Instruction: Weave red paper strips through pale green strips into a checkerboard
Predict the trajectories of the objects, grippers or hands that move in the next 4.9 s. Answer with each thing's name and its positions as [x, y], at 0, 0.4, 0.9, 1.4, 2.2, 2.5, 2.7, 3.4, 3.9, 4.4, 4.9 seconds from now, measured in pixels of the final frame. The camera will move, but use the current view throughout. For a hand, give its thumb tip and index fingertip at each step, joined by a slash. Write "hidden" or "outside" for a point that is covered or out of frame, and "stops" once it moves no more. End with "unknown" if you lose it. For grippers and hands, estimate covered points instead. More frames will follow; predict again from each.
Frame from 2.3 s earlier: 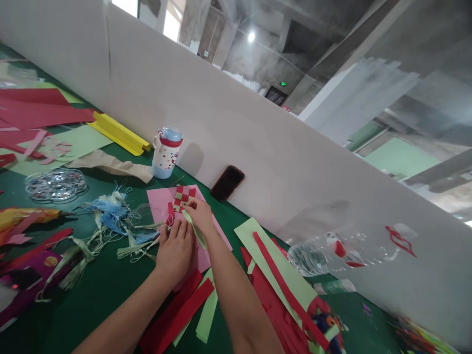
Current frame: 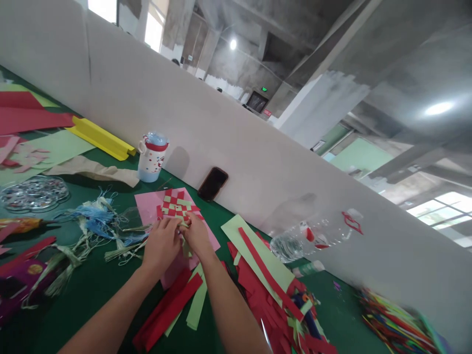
folded pale green paper strip: [185, 239] [197, 257] [205, 353] outside outside outside outside outside [184, 329] [217, 299] [215, 319]
folded red paper strip: [162, 306] [162, 306] [162, 306] [162, 306] [162, 306] [162, 306] [155, 313] [242, 309] outside outside outside
left hand: [178, 232]/[183, 223] [198, 243]/[194, 244] [205, 315]/[199, 311] [197, 334]/[190, 320] outside/[126, 344] outside outside outside [166, 344]/[158, 317] [207, 321]/[192, 310] [207, 333]/[194, 319]
right hand: [183, 228]/[182, 214] [191, 261]/[196, 239] outside outside [215, 346]/[206, 323] [183, 291]/[170, 275] [182, 287]/[173, 278] [232, 322]/[228, 321] outside/[241, 347] outside outside/[217, 352]

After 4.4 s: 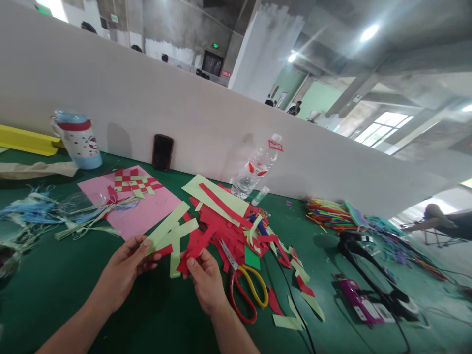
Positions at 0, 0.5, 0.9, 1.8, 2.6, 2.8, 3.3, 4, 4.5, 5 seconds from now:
folded pale green paper strip: [167, 227] [168, 240] [176, 251] [146, 297] [141, 298] [165, 282] [171, 284] stops
folded red paper strip: [196, 246] [182, 249] [178, 255] [168, 269] [95, 308] [96, 328] [120, 304] [113, 306] [111, 331] [118, 323]
left hand: [156, 240]/[150, 242] [157, 247]/[154, 247] [164, 252]/[167, 248] [128, 275]/[137, 255] [78, 338]/[85, 326] [86, 342]/outside [105, 319]/[117, 309] [84, 337]/[100, 319] [93, 326]/[120, 313] [95, 331]/[116, 313]
right hand: [188, 257]/[185, 254] [177, 260]/[173, 257] [171, 267]/[166, 265] [173, 278]/[168, 292] [148, 320]/[141, 304] [174, 304]/[164, 293] [178, 294]/[169, 284] [150, 311]/[142, 297] [153, 294]/[149, 285] [187, 295]/[180, 282]

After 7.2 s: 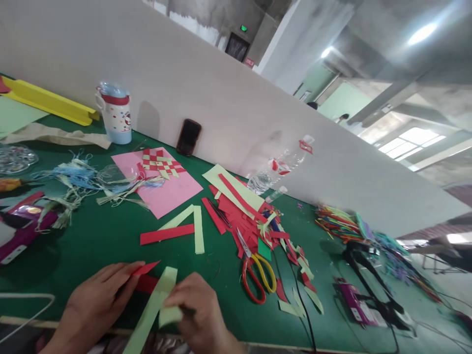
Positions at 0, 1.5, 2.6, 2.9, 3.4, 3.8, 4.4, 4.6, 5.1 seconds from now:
folded pale green paper strip: [153, 310] [156, 273] [156, 268] [157, 265] [153, 270] [157, 270] [159, 267] stops
folded red paper strip: [146, 280] [137, 283] [129, 309] [132, 303] [155, 297] [149, 318] [151, 318] [153, 318] [147, 298]
left hand: [139, 277]/[142, 264] [135, 278]/[141, 267] [120, 306]/[131, 273] [124, 297]/[139, 280] [128, 310]/[141, 264] [134, 292]/[145, 257] [134, 290]/[150, 261] [135, 297]/[151, 271] [132, 299]/[147, 277]
right hand: [162, 308]/[163, 308] [150, 308]/[140, 302] [143, 305]/[134, 316] [148, 300]/[138, 308] [145, 305]/[141, 295] [174, 296]/[168, 282] [155, 316]/[152, 309] [159, 319]/[157, 310] [146, 327]/[141, 310]

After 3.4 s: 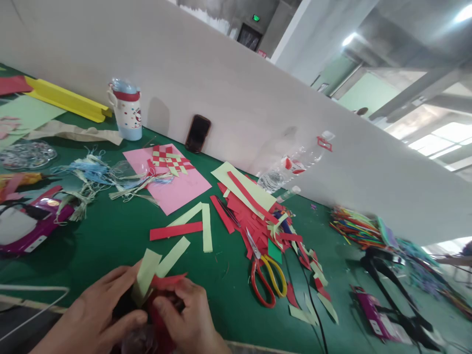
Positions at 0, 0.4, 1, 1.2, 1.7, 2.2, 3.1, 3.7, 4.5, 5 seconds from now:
folded pale green paper strip: [162, 267] [166, 268] [168, 265] [165, 266] [168, 264] [173, 271] [173, 267] [169, 266] [168, 267] [164, 264]
folded red paper strip: [164, 295] [158, 315] [160, 315] [162, 315] [156, 294] [181, 284] [170, 308] [164, 310] [162, 311] [162, 313]
left hand: [138, 305]/[151, 261] [144, 288]/[154, 254] [144, 286]/[159, 258] [144, 293]/[160, 268] [142, 294]/[156, 274] [148, 297]/[162, 274] [143, 276]/[171, 257] [151, 315]/[169, 284] [145, 322]/[162, 292] [144, 321]/[160, 294]
right hand: [154, 303]/[150, 292] [183, 297]/[177, 283] [163, 313]/[161, 306] [167, 316]/[166, 307] [154, 322]/[150, 305] [191, 309]/[178, 289] [178, 280]/[176, 261] [179, 282]/[174, 263] [177, 282]/[173, 264] [170, 270]/[167, 256]

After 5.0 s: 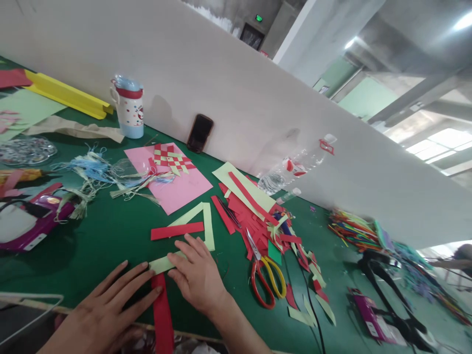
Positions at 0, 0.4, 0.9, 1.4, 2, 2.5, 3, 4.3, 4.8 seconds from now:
folded pale green paper strip: [165, 264] [166, 262] [178, 253] [179, 258] [175, 258] [176, 256] [172, 263] [172, 241] [173, 242]
folded red paper strip: [162, 313] [162, 313] [164, 283] [171, 295] [174, 294] [189, 301] [188, 300] [192, 277] [192, 274]
folded red paper strip: [177, 230] [177, 230] [177, 230] [177, 230] [177, 230] [177, 230] [172, 230] [232, 225] [236, 232]
left hand: [144, 321]/[161, 294] [146, 325]/[163, 292] [163, 323]/[170, 286] [143, 301]/[162, 289] [150, 311]/[166, 293] [144, 314]/[169, 294] [142, 315]/[170, 294] [165, 279]/[169, 285] [167, 274]/[175, 266]
right hand: [171, 270]/[168, 256] [177, 266]/[170, 255] [155, 343]/[159, 306] [177, 333]/[171, 312] [184, 305]/[175, 286] [198, 252]/[189, 241] [170, 232]/[168, 226] [218, 224]/[216, 216] [201, 199]/[204, 193]

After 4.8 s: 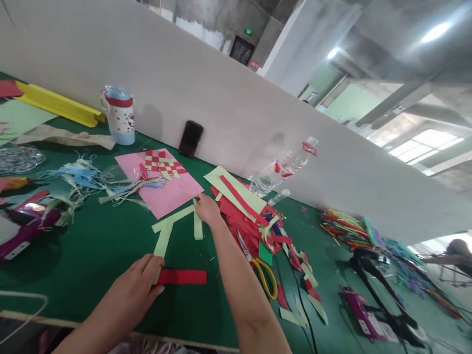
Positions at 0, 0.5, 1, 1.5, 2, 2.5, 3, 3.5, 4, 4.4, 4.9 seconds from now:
folded pale green paper strip: [162, 246] [161, 243] [161, 242] [163, 244] [162, 244] [163, 242] [164, 241] [169, 236] stops
folded red paper strip: [181, 277] [184, 275] [181, 287] [181, 281] [170, 256] [168, 258] [177, 276] [177, 277] [177, 279] [177, 279] [159, 254]
folded red paper strip: [223, 234] [225, 243] stops
folded pale green paper strip: [198, 220] [206, 222] [219, 288] [213, 249] [208, 242] [191, 261] [175, 286] [167, 287] [162, 289] [160, 290] [178, 256]
left hand: [154, 279]/[163, 271] [161, 274]/[169, 271] [161, 276]/[162, 280] [169, 284]/[165, 275] [165, 275]/[163, 277] [164, 277]/[158, 282] [163, 273]/[155, 286] [161, 271]/[157, 280] [160, 269]/[154, 281] [159, 268]/[154, 280] [160, 270]/[160, 278]
right hand: [192, 203]/[195, 197] [215, 220]/[216, 214] [231, 267]/[224, 254] [234, 255]/[231, 266] [230, 259]/[227, 264] [195, 286]/[193, 287] [178, 295]/[172, 301] [177, 291]/[164, 297] [174, 292]/[163, 295] [164, 299]/[158, 295] [175, 275]/[177, 282]

